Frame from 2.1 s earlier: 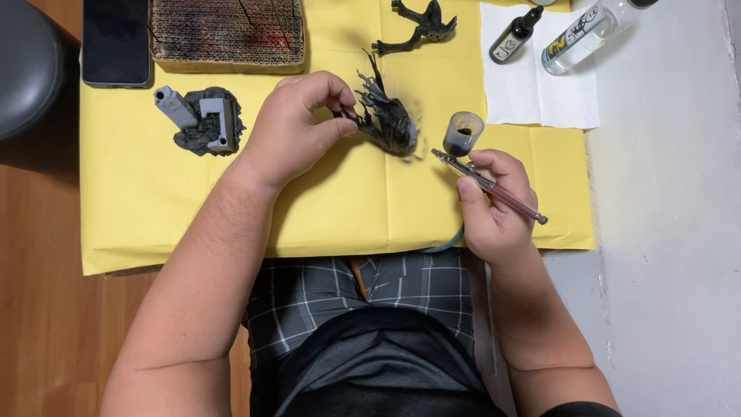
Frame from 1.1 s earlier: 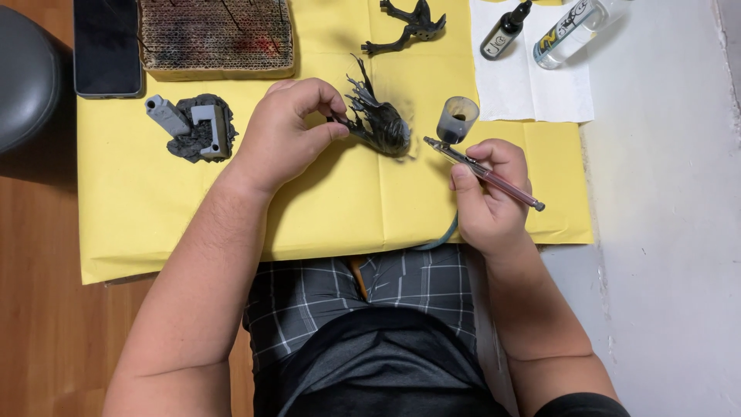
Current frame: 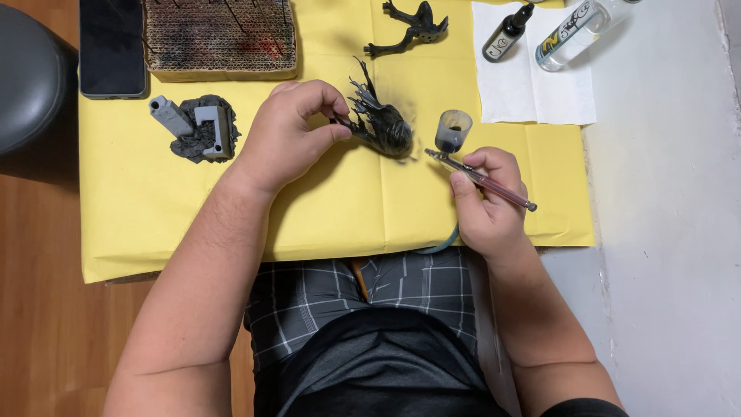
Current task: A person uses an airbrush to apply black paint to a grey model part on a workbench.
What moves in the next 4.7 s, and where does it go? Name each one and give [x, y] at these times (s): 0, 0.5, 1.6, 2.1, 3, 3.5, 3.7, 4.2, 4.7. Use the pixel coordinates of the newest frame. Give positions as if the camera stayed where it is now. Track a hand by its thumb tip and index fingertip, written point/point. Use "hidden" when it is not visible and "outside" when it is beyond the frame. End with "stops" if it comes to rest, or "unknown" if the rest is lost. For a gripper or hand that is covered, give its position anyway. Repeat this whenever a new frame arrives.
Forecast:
airbrush with red handle and paint cup: [474, 175] [467, 156] [474, 157] [455, 147] [462, 158] stops
left hand: [350, 132]/[345, 111] [349, 132]/[346, 115] [350, 141]/[342, 129] [352, 146]/[344, 135] [359, 147]/[349, 134] stops
right hand: [461, 168]/[469, 159] [459, 150]/[466, 141] [466, 155]/[466, 141] [444, 143]/[447, 133] [453, 151]/[458, 141] [452, 148]/[456, 139] [451, 155]/[455, 146] stops

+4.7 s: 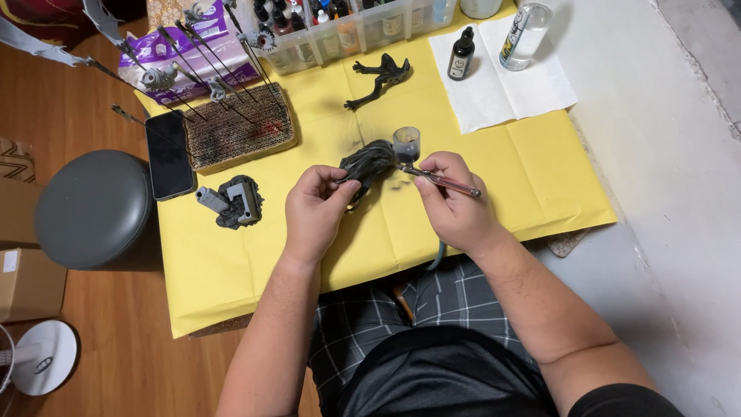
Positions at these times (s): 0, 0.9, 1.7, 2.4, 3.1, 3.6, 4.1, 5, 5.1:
airbrush with red handle and paint cup: [434, 177] [440, 174] [438, 175] [450, 178] [443, 187] [447, 187] [441, 197] [434, 190] [440, 183]
left hand: [356, 185]/[345, 175] [346, 179]/[342, 173] [345, 179]/[340, 174] [363, 207]/[353, 196] [368, 211]/[359, 204] stops
right hand: [425, 174]/[425, 165] [428, 167]/[426, 155] [425, 171]/[428, 162] [441, 174]/[439, 162] [434, 183]/[436, 174] [437, 184]/[437, 171] [429, 192]/[432, 182] [422, 187]/[422, 171] [428, 181]/[427, 164]

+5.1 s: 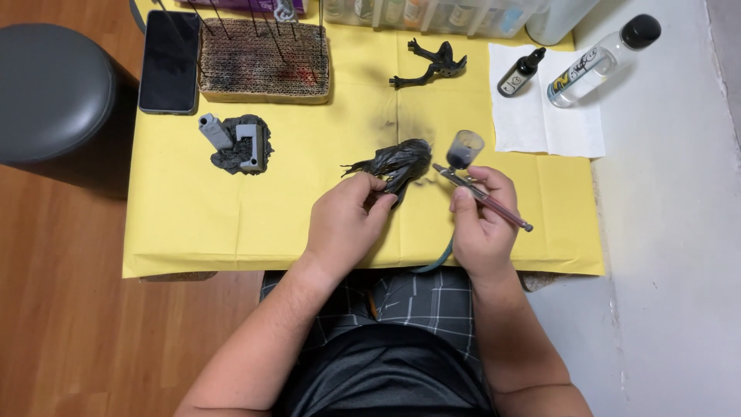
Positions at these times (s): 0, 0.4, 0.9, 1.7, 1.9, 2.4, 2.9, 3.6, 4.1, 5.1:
airbrush with red handle and paint cup: [476, 192] [470, 186] [491, 189] [514, 190] [510, 189] [487, 169] [482, 172] [484, 177] [491, 173] [495, 179]
black-grey ragged cloak model part: [397, 163] [396, 164] [403, 164] [411, 145] [409, 142] [410, 156] stops
left hand: [388, 198]/[383, 186] [387, 197]/[382, 186] [400, 197]/[380, 175] [399, 160]/[400, 137] [387, 154]/[396, 149] [404, 153]/[412, 169] stops
right hand: [464, 187]/[469, 169] [460, 182]/[466, 170] [481, 186]/[490, 169] [501, 184]/[508, 167] [498, 182]/[504, 163] [477, 163]/[479, 147] [469, 167]/[477, 155] [475, 170]/[482, 160] [482, 165]/[489, 154] [485, 171]/[494, 161]

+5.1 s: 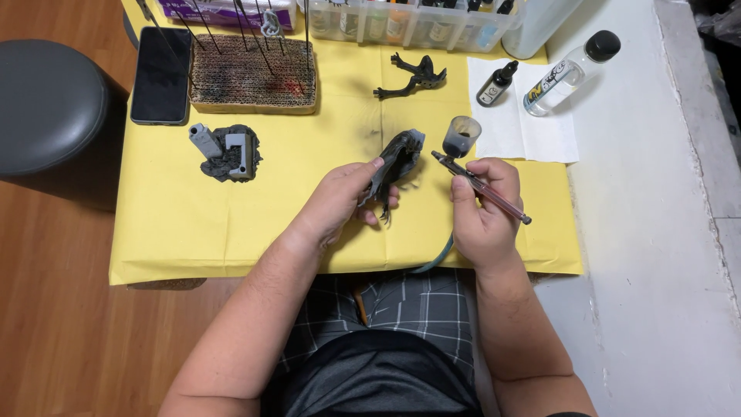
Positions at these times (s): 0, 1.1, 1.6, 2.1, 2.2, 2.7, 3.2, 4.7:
airbrush with red handle and paint cup: [475, 182] [458, 174] [449, 168] [453, 179] [453, 184] [454, 185] [463, 181] [492, 185]
left hand: [387, 158]/[394, 179] [360, 148]/[390, 172] [363, 148]/[391, 172] [363, 149]/[391, 173] [364, 149]/[391, 173] [364, 148]/[392, 174] [365, 149]/[391, 175] [374, 151]/[389, 183]
right hand: [465, 175]/[472, 165] [448, 167]/[451, 153] [442, 162]/[448, 151] [445, 172]/[452, 163] [447, 177]/[452, 169] [448, 178]/[452, 170] [454, 174]/[460, 167] [482, 179]/[489, 164]

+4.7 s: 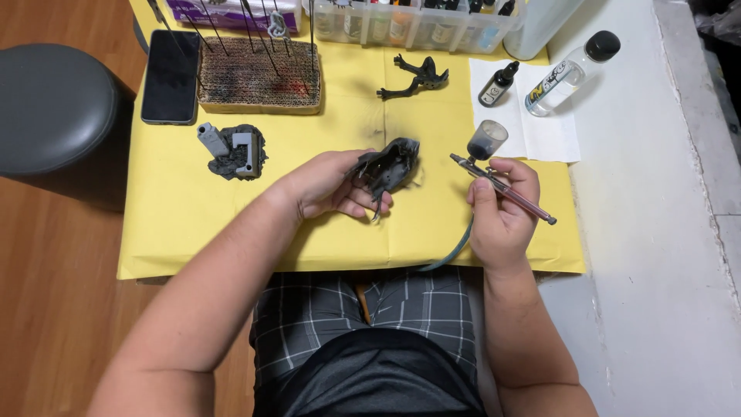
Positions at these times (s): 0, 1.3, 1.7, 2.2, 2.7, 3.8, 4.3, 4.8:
airbrush with red handle and paint cup: [494, 183] [473, 180] [472, 182] [471, 182] [474, 178] [481, 179] [497, 183] [473, 204]
black-grey ragged cloak model part: [388, 166] [394, 153] [393, 154] [393, 154] [394, 155] [398, 154] [395, 149] [387, 165]
left hand: [377, 150]/[393, 181] [369, 146]/[372, 150] [370, 147]/[371, 152] [368, 149]/[371, 152] [369, 150]/[372, 154] [380, 152]/[373, 152] [375, 155]/[379, 147] [366, 175]/[364, 180]
right hand: [484, 178]/[491, 162] [466, 174]/[467, 163] [464, 177]/[470, 168] [461, 178]/[466, 171] [463, 171]/[469, 164] [471, 174]/[476, 161] [485, 177]/[490, 163] [462, 199]/[464, 187]

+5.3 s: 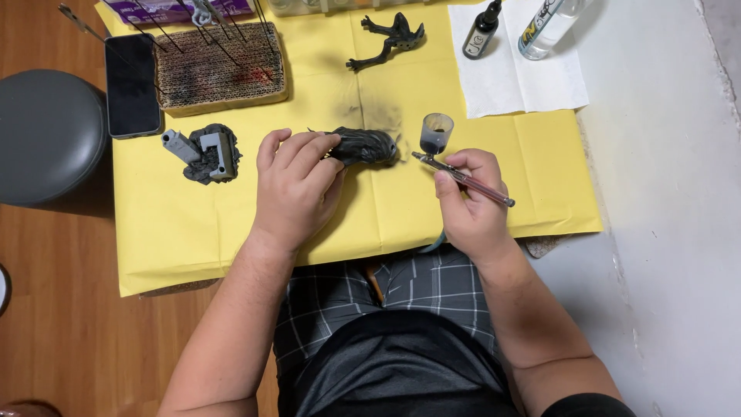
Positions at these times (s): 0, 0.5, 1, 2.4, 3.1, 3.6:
left hand: [339, 158]/[337, 168] [339, 160]/[336, 170] [338, 158]/[335, 170] [329, 160]/[330, 172] [327, 159]/[330, 173] [317, 161]/[322, 177]
right hand: [447, 170]/[453, 160] [442, 173]/[448, 163] [443, 168]/[449, 158] [440, 171]/[439, 160] [434, 173]/[438, 165] [442, 173]/[449, 157]

